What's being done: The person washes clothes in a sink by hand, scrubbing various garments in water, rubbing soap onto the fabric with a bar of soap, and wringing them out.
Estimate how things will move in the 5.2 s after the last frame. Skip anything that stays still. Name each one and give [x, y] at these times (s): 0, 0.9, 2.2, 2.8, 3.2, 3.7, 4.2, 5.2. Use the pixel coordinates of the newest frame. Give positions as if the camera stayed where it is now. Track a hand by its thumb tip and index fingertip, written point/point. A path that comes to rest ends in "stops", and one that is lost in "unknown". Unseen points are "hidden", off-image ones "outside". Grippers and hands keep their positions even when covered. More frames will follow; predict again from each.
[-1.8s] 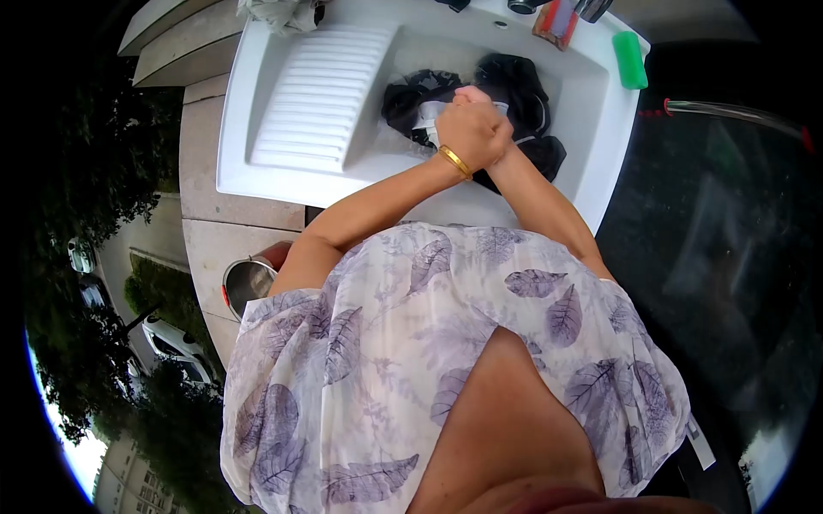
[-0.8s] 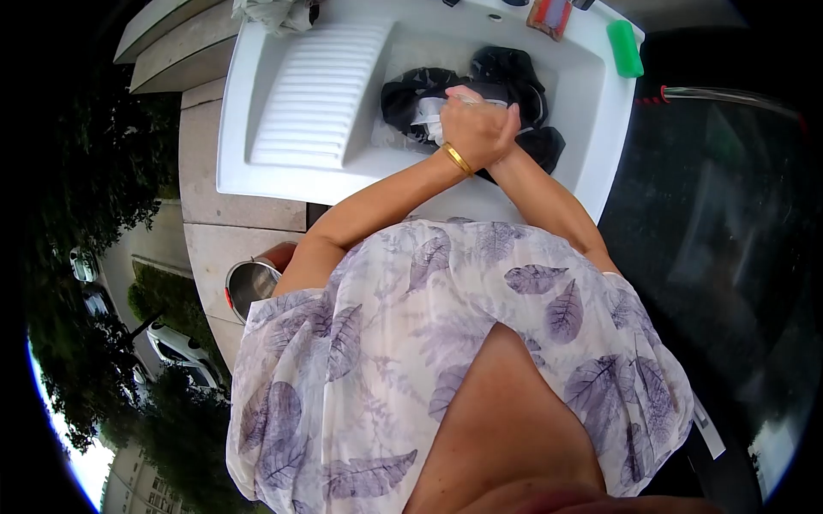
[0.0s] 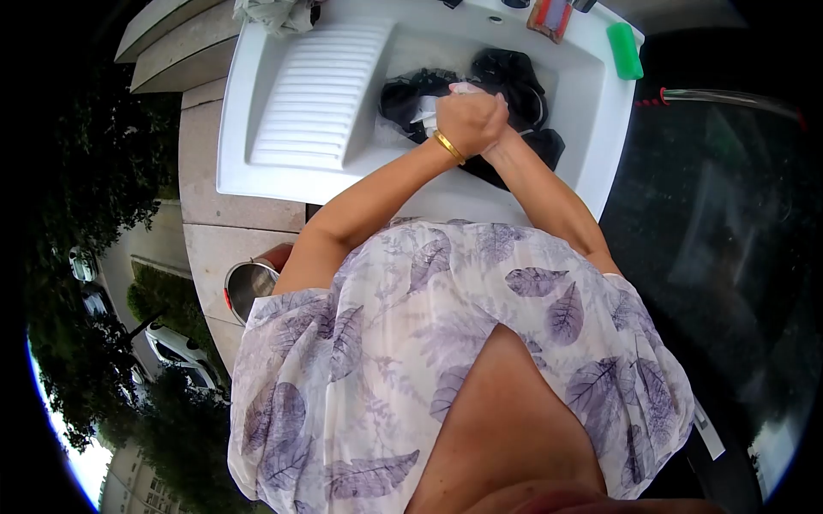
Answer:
black shorts with white lining: [472, 113] [474, 114] [471, 114] [473, 117] [470, 117] [472, 116] [477, 131] [481, 113]
left hand: [470, 79]/[461, 90] [458, 74]/[452, 76] [480, 89]/[467, 102] [409, 61]/[422, 68] [457, 80]/[455, 83] [438, 62]/[431, 64] [454, 111]/[446, 87] [445, 85]/[438, 80]
right hand: [457, 81]/[450, 94] [474, 78]/[468, 79] [455, 93]/[451, 104] [462, 77]/[438, 81] [461, 87]/[444, 92] [453, 82]/[432, 89] [473, 87]/[476, 85] [523, 54]/[520, 49]

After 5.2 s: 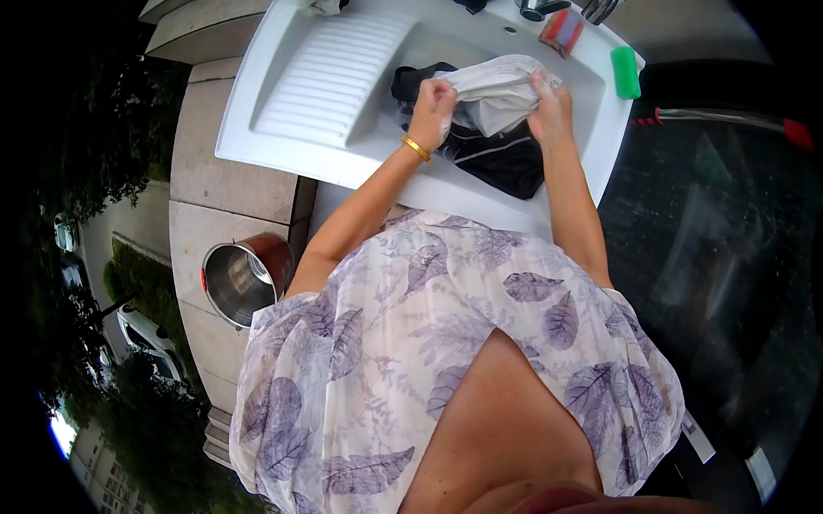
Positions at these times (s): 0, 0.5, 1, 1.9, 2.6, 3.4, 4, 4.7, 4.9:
black shorts with white lining: [486, 123] [487, 126] [470, 121] [467, 126] [474, 124] [481, 121] [479, 120] [477, 151] [472, 161]
left hand: [455, 93]/[449, 87] [462, 95]/[452, 88] [503, 109]/[489, 117] [475, 96]/[462, 107] [450, 69]/[439, 87] [485, 85]/[487, 81] [499, 106]/[482, 107] [459, 111]/[455, 88] [454, 119]/[448, 106]
right hand: [533, 73]/[531, 68] [518, 83]/[516, 78] [483, 101]/[471, 103] [460, 96]/[446, 95] [454, 93]/[438, 94] [496, 89]/[482, 88] [476, 94]/[463, 92] [457, 125]/[466, 101] [458, 137]/[466, 122]

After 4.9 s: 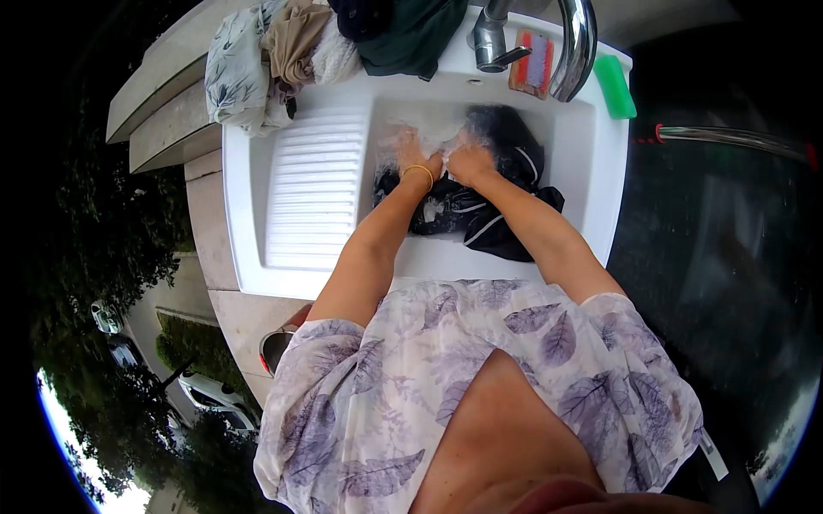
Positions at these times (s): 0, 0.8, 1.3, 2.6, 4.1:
black shorts with white lining: [471, 180] [474, 176] [475, 176] [418, 111] [446, 150]
left hand: [441, 147]/[432, 135] [431, 154]/[418, 150] [460, 154]/[453, 138] [290, 8]/outside [529, 175]/[533, 114]
right hand: [451, 162]/[455, 143] [482, 171]/[492, 140] [472, 163]/[478, 139] [451, 157]/[473, 105] [551, 147]/[557, 141]

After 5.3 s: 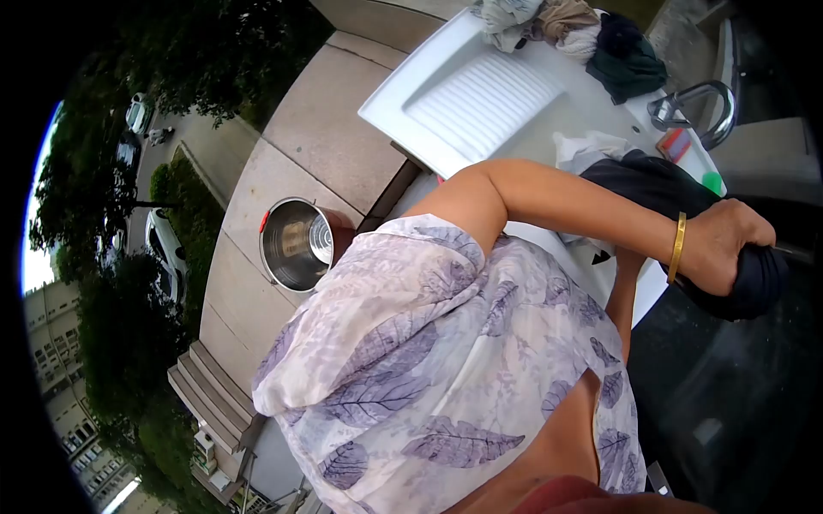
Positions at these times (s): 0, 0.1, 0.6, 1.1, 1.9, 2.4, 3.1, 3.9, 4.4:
black shorts with white lining: [649, 199] [665, 208] [608, 178] [582, 206] [584, 185] [572, 191] [590, 181] [677, 144] [644, 241]
left hand: [753, 272]/[748, 259] [749, 283]/[748, 266] [575, 117]/[597, 86] [560, 161]/[586, 160] [555, 134]/[579, 123] [547, 184]/[565, 170] [549, 118]/[562, 108] unknown
right hand: [620, 224]/[641, 211] [630, 222]/[652, 211] [634, 212]/[662, 190] [572, 201]/[591, 176] [588, 221]/[613, 196] [571, 213]/[590, 187] [594, 229]/[597, 204] [639, 177]/[588, 179] [628, 169]/[609, 144]

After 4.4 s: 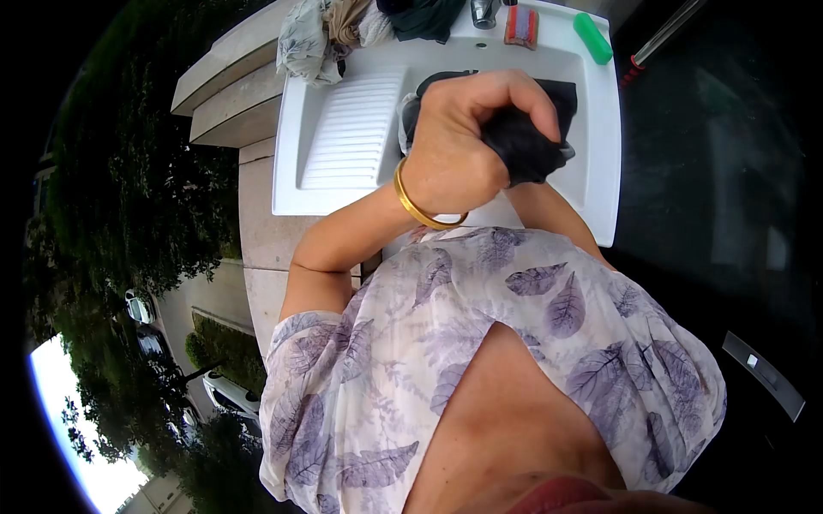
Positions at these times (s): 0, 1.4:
black shorts with white lining: [514, 131] [447, 128]
left hand: [511, 134]/[534, 117] [444, 74]/[429, 71]
right hand: [483, 83]/[451, 80] [452, 145]/[452, 135]

